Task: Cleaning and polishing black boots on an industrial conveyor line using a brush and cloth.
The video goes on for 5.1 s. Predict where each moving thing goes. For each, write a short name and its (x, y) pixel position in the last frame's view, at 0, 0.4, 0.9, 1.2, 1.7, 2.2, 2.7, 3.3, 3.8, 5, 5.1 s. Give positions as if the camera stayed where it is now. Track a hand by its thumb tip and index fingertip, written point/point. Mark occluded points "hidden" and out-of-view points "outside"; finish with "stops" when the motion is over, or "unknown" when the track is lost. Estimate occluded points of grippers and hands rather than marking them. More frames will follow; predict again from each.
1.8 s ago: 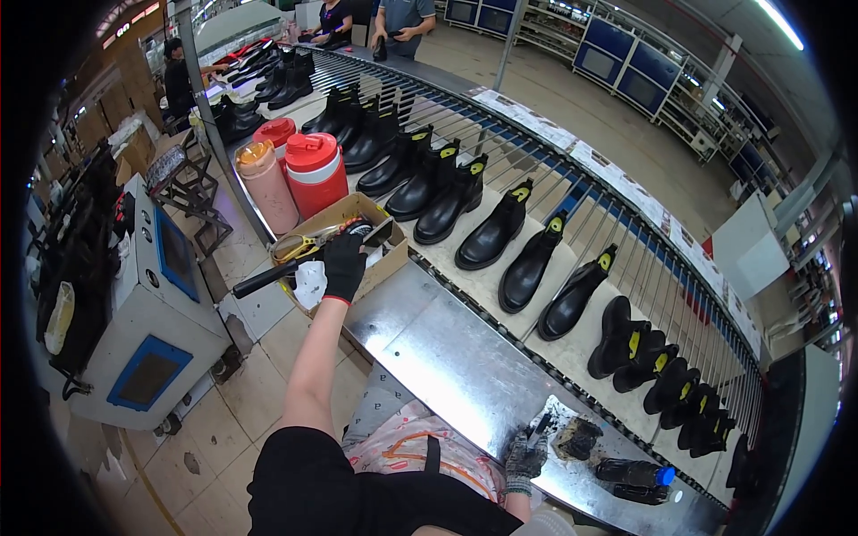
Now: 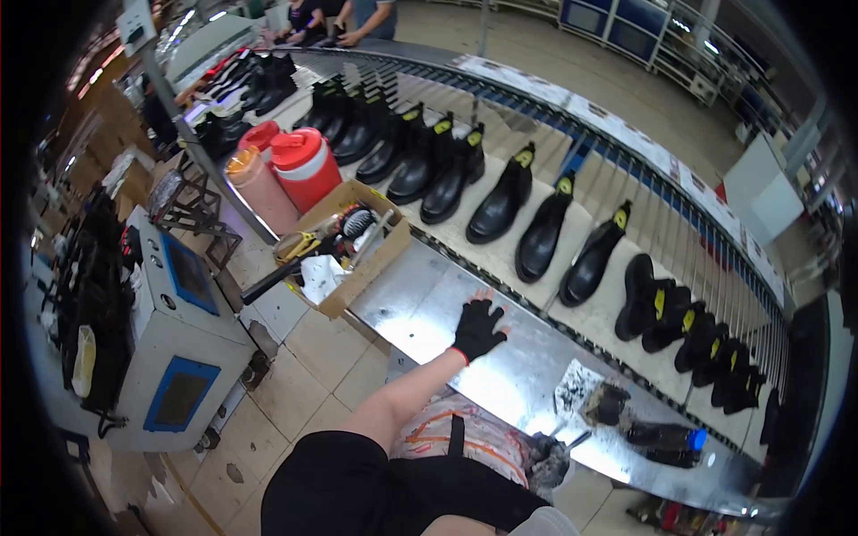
black ankle boot: (593, 261) (593, 261) (593, 261) (593, 261) (593, 261) (593, 261) (593, 261) (593, 261) (593, 261) (610, 281) (604, 282)
small polish brush: (574, 442) (572, 411) (574, 409) (579, 410) (582, 411) (577, 415) (578, 413) (576, 415) (578, 413) (550, 411) (547, 407)
clear plastic bag with yellow contents: hidden (275, 388) (275, 388) (275, 388) (275, 388) (275, 388) (350, 223) (336, 233) (332, 243) (349, 251) (349, 251)
left hand: (509, 331)/(507, 305) (510, 329)/(510, 305) (511, 333)/(511, 306) (511, 329)/(511, 304) (425, 264)/(419, 240) (338, 206)/(365, 213) (354, 225)/(338, 210) (322, 207)/(314, 206) (372, 239)/(357, 232) (619, 274)/(598, 243) (621, 270)/(598, 247)
right hand: (560, 440)/(550, 443) (557, 416)/(555, 421) (557, 416)/(554, 424) (557, 414)/(558, 418) (559, 414)/(562, 416) (558, 416)/(558, 418) (558, 416)/(559, 420) (560, 414)/(559, 417) (560, 414)/(561, 417) (536, 405)/(548, 395) (534, 405)/(550, 390)

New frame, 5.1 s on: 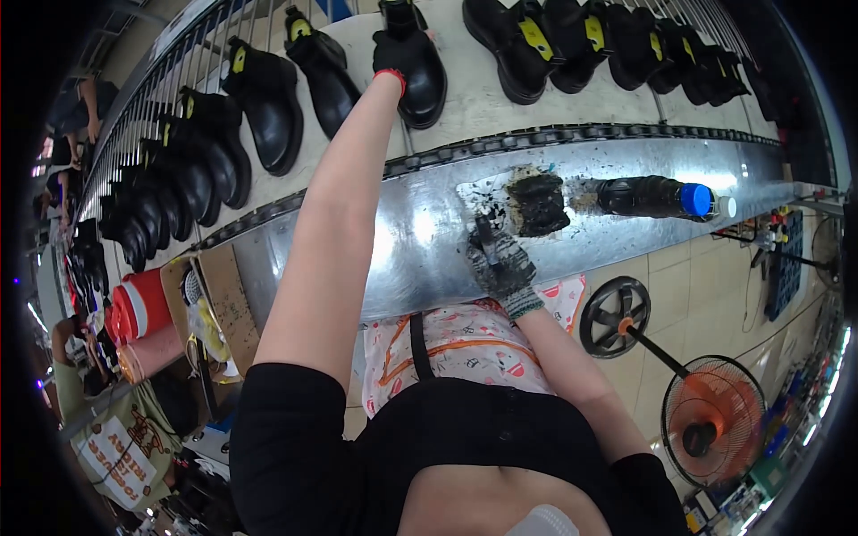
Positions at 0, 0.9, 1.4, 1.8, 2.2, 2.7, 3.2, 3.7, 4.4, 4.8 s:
black ankle boot: (417, 70) (375, 263) (375, 262) (304, 350) (340, 369) (364, 358) (363, 315) (344, 320) (352, 355) (354, 354)
small polish brush: (487, 240) (518, 212) (554, 237) (552, 241) (548, 242) (477, 272) (563, 263) (556, 255) (471, 273) (456, 275)
left hand: (433, 35)/(393, 36) (366, 215)/(337, 190) (348, 130)/(379, 150) (257, 328)/(322, 266) (286, 374)/(351, 308) (299, 380)/(361, 312) (259, 355)/(331, 302) (250, 353)/(322, 303) (283, 381)/(345, 320) (288, 383)/(349, 319)
right hand: (470, 250)/(474, 220) (508, 229)/(503, 207) (546, 262)/(568, 229) (551, 269)/(566, 236) (560, 287)/(554, 263) (500, 374)/(488, 302) (551, 293)/(560, 261) (557, 276)/(564, 259) (495, 368)/(490, 307) (482, 379)/(469, 307)

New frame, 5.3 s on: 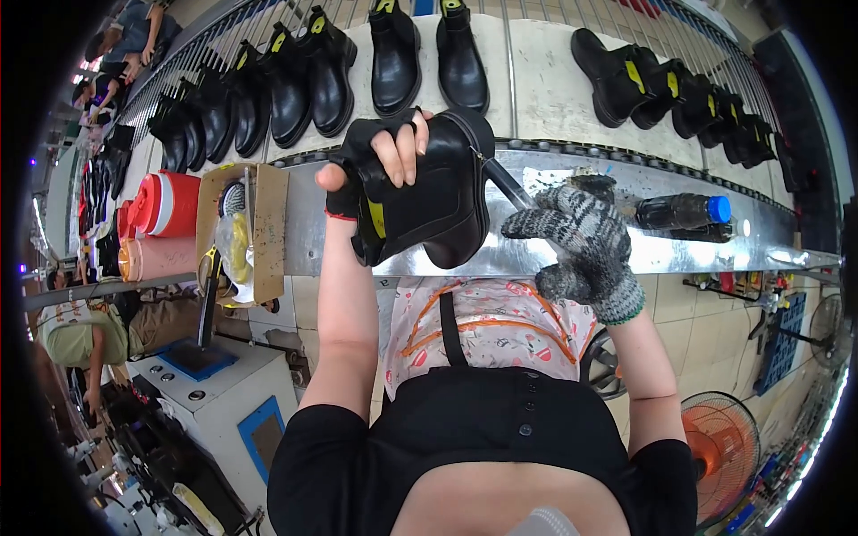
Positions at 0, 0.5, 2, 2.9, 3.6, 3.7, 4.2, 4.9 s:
black ankle boot: (432, 190) (396, 173) (410, 170) (447, 210) (462, 218) (458, 218) (454, 230) (458, 231)
small polish brush: (509, 186) (467, 187) (518, 230) (540, 204) (524, 213) (517, 215) (595, 228) (589, 254)
left hand: (300, 190)/(387, 185) (275, 141)/(343, 145) (338, 114)/(331, 106) (428, 231)/(372, 223) (443, 263)/(400, 246) (437, 268)/(399, 249) (437, 296)/(420, 267) (447, 302)/(431, 269)
right hand: (520, 282)/(517, 222) (490, 245)/(477, 218) (527, 237)/(516, 229) (552, 203)/(542, 208) (540, 225)/(522, 226) (530, 234)/(516, 232) (589, 250)/(606, 225) (583, 281)/(584, 267)

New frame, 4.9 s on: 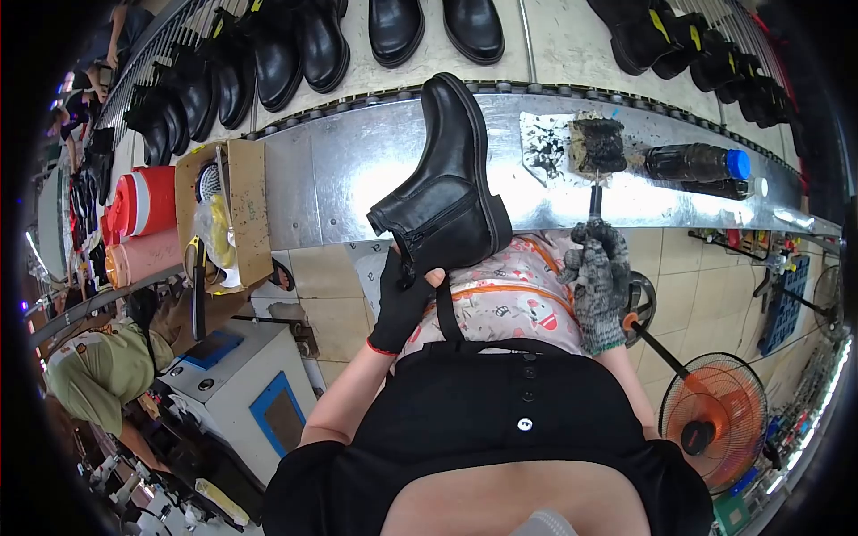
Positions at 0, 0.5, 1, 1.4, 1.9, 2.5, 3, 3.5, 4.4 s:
black ankle boot: (446, 188) (448, 186) (446, 186) (445, 187) (451, 174) (439, 156) (395, 167) (434, 156) (464, 147)
small polish brush: (595, 208) (523, 168) (499, 161) (503, 206) (540, 249) (572, 248) (650, 173) (504, 62) (543, 52)
left hand: (439, 268)/(421, 232) (442, 271)/(422, 231) (444, 273)/(422, 231) (443, 271)/(421, 230) (455, 243)/(440, 216) (407, 204)/(425, 192) (291, 94)/(341, 106) (265, 161)/(243, 163) (190, 275)/(187, 276)
right hand: (590, 238)/(590, 222) (535, 222)/(526, 191) (513, 209)/(504, 186) (535, 235)/(521, 228) (561, 317)/(547, 286) (589, 277)/(579, 263) (622, 197)/(629, 164) (444, 130)/(468, 89) (490, 94)/(512, 69)

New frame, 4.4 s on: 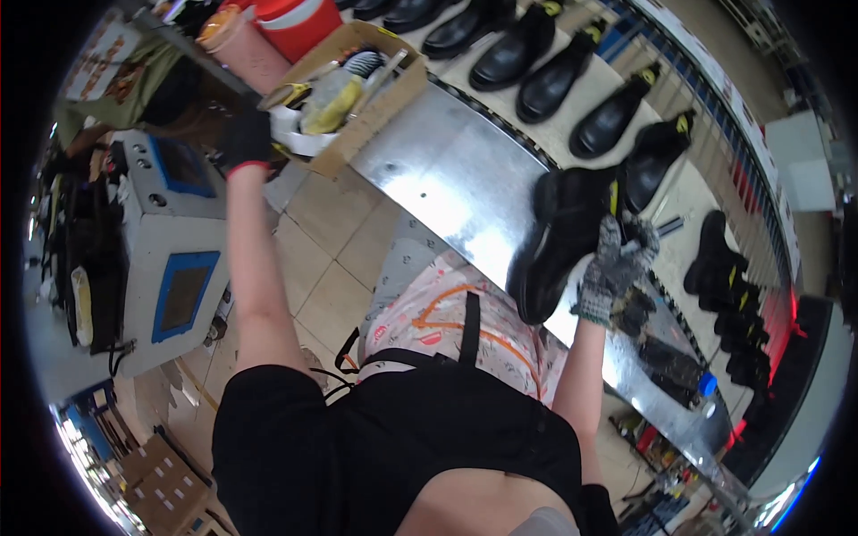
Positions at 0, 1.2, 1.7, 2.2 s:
black ankle boot: (563, 239) (579, 230) (581, 235) (583, 237)
white cloth: (292, 131) (512, 151) (531, 151) (538, 175)
left hand: (262, 110)/(255, 108) (548, 189)/(545, 185) (549, 206)/(557, 198) (544, 232)/(549, 231)
right hand: (609, 223)/(635, 222) (628, 221)/(646, 224) stops

